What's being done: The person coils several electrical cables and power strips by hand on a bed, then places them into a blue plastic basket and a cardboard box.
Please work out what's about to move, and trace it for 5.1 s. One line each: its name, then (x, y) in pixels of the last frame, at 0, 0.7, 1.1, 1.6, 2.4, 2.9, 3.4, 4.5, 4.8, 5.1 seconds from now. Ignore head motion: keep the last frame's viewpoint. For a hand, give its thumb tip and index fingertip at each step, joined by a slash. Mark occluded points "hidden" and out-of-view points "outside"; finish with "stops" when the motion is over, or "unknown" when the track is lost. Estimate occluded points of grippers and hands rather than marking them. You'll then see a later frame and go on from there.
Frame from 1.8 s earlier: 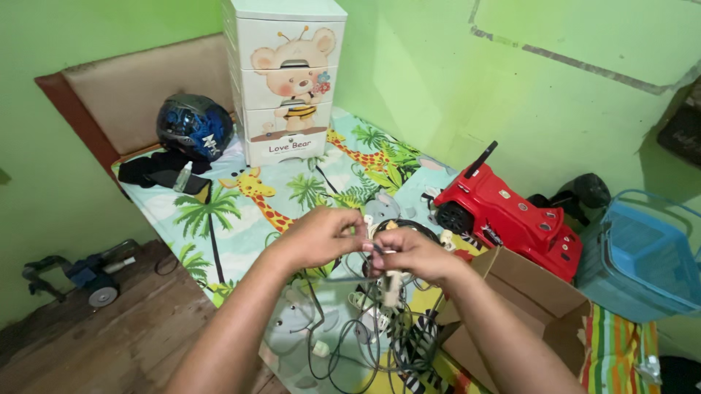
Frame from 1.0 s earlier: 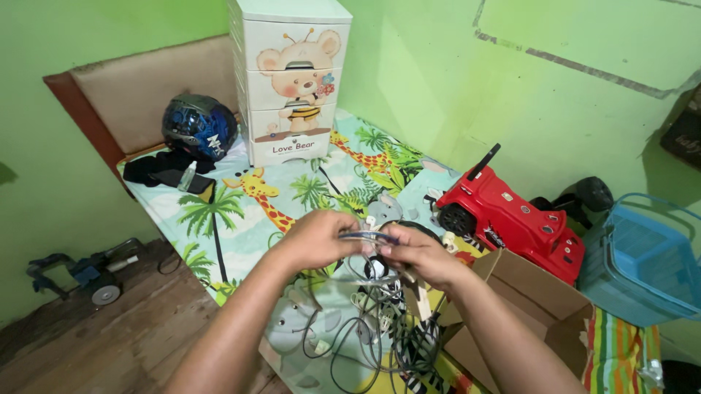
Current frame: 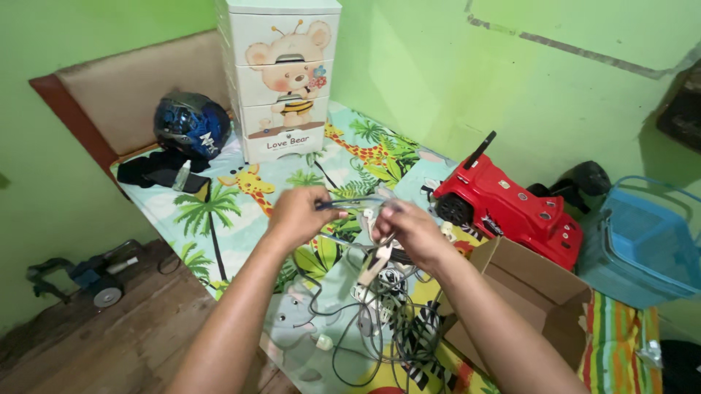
gray-blue extension cord with cream power strip: (356, 230) (359, 245) (364, 246) (368, 241) (363, 232) (374, 240) (367, 231) (370, 206) (340, 194) (350, 200)
left hand: (341, 217)/(323, 213) (358, 219)/(350, 225) (342, 215)/(337, 218) (350, 209)/(335, 217) (329, 186)/(326, 199) (375, 194)/(363, 202) (365, 182)/(359, 189) (345, 159)/(351, 182) (313, 122)/(320, 137) (317, 142)/(313, 158)
right hand: (384, 209)/(383, 219) (397, 219)/(380, 232) (416, 259)/(384, 232) (431, 267)/(401, 280) (426, 236)/(423, 256) (404, 205)/(403, 222) (383, 247)/(384, 242) (387, 213)/(412, 204) (384, 249)/(409, 206) (400, 249)/(397, 252)

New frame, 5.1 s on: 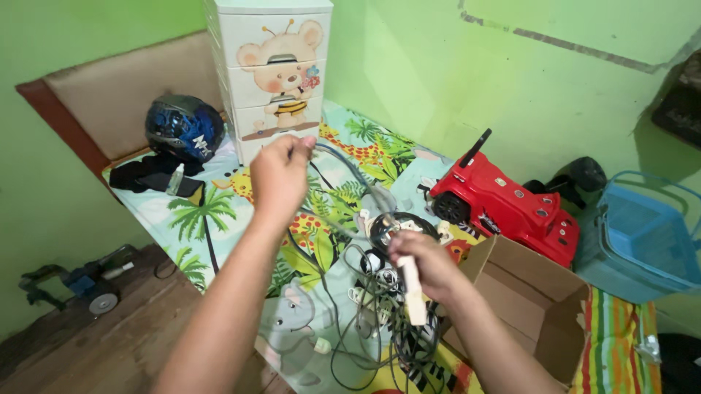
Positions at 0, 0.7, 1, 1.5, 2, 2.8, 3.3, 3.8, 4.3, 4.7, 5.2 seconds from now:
gray-blue extension cord with cream power strip: (345, 197) (363, 203) (362, 216) (383, 219) (380, 223) (392, 214) (383, 237) (360, 240) (357, 235) (355, 213) (379, 188)
left hand: (310, 139)/(306, 155) (330, 165)/(341, 181) (364, 161)/(365, 176) (363, 211)/(361, 218) (386, 187)/(384, 193) (359, 195)/(355, 195) (394, 209)/(402, 191) (322, 203)/(353, 188) (359, 195)/(370, 215) (385, 193)/(370, 192) (342, 159)/(347, 166)
right hand: (396, 245)/(394, 248) (376, 229)/(388, 226) (394, 215)/(393, 183) (422, 176)/(410, 197) (424, 175)/(405, 192) (461, 196)/(449, 207) (393, 200)/(390, 176) (379, 191)/(381, 187) (398, 198)/(399, 198) (382, 202)/(388, 173) (423, 163)/(422, 161)

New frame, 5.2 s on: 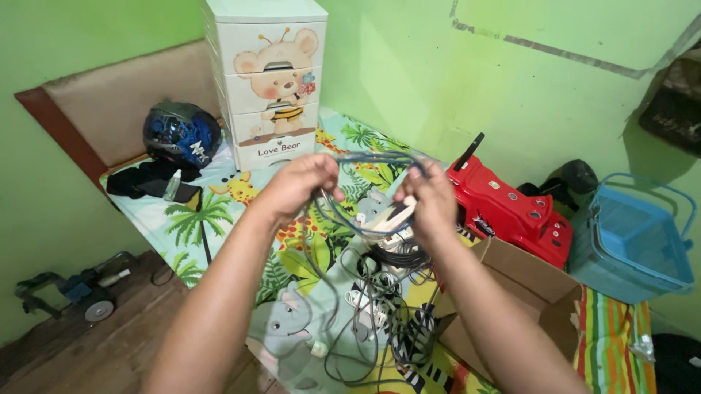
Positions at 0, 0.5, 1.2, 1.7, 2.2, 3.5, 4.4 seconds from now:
gray-blue extension cord with cream power strip: (370, 196) (362, 222) (362, 216) (376, 214) (370, 216) (344, 218) (357, 212)
left hand: (334, 168)/(339, 175) (379, 187)/(366, 188) (371, 185)/(365, 192) (359, 188)/(358, 185) (371, 189)/(365, 180) (358, 192)/(336, 197) (358, 165)/(359, 174)
right hand: (412, 171)/(411, 170) (371, 195)/(367, 180) (378, 209)/(390, 175) (398, 181)/(406, 179) (397, 172)/(398, 170) (400, 185)/(393, 192) (377, 208)/(376, 193)

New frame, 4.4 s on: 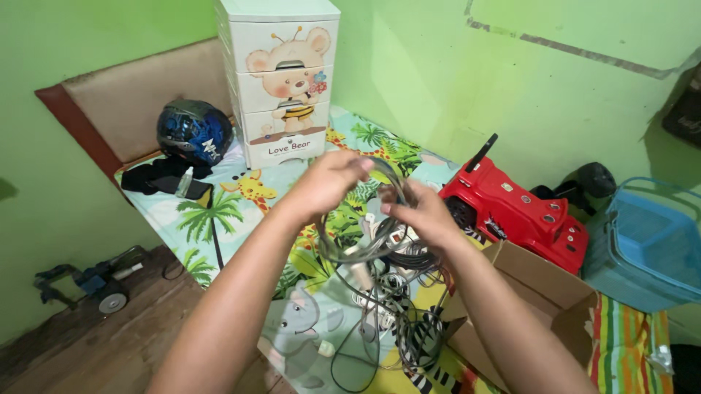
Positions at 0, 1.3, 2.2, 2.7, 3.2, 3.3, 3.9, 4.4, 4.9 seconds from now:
gray-blue extension cord with cream power strip: (365, 211) (372, 215) (297, 173) (355, 220) (326, 203) (319, 197) (251, 201) (348, 266) (319, 235)
left hand: (367, 163)/(367, 172) (361, 198)/(354, 186) (287, 134)/(277, 144) (331, 190)/(346, 197) (299, 169)/(308, 186) (294, 162)/(303, 181) (218, 166)/(223, 186) (338, 225)/(343, 241) (289, 203)/(299, 212)
right hand: (386, 207)/(384, 192) (402, 183)/(401, 170) (407, 217)/(408, 225) (341, 193)/(337, 180) (340, 250)/(356, 217) (349, 247)/(360, 227) (434, 267)/(430, 274) (342, 230)/(341, 213) (343, 277)/(341, 269)

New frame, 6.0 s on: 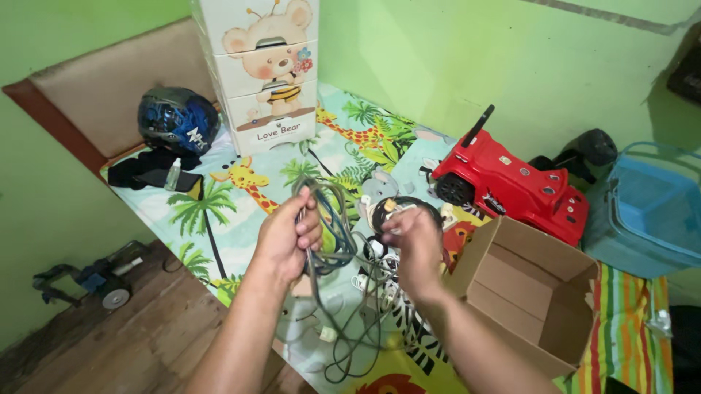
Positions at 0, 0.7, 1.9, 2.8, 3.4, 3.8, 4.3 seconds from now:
gray-blue extension cord with cream power strip: (326, 228) (231, 181) (320, 226) (343, 205) (334, 204) (318, 177) (267, 186)
left hand: (307, 190)/(312, 207) (172, 138)/(188, 154) (321, 193)/(322, 204) (331, 181)/(340, 185) (316, 170)/(306, 181) (292, 136)/(287, 152) (245, 149)/(240, 165)
right hand: (399, 224)/(391, 226) (390, 281)/(393, 287) (317, 244)/(323, 206) (343, 176)/(365, 139) (362, 158)/(365, 167) (336, 267)/(321, 248) (423, 182)/(409, 180)

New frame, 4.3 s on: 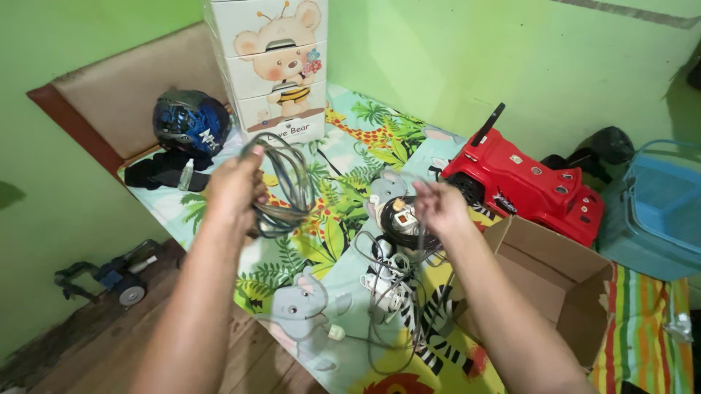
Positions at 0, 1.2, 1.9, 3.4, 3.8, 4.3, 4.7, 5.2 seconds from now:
gray-blue extension cord with cream power strip: (278, 186) (277, 181) (334, 202) (326, 201) (337, 205) (338, 203) (340, 200) (343, 196)
left hand: (258, 149)/(254, 164) (246, 147)/(247, 158) (325, 165)/(323, 183) (296, 192)/(297, 188) (314, 199)/(308, 191) (302, 202)/(296, 197) (312, 177)/(310, 181) (317, 148)/(328, 149)
right hand: (432, 185)/(419, 182) (417, 240)/(424, 249) (337, 170)/(335, 156) (374, 194)/(369, 201) (355, 201)/(355, 195) (373, 178)/(374, 172) (364, 188)/(363, 179) (388, 185)/(361, 190)

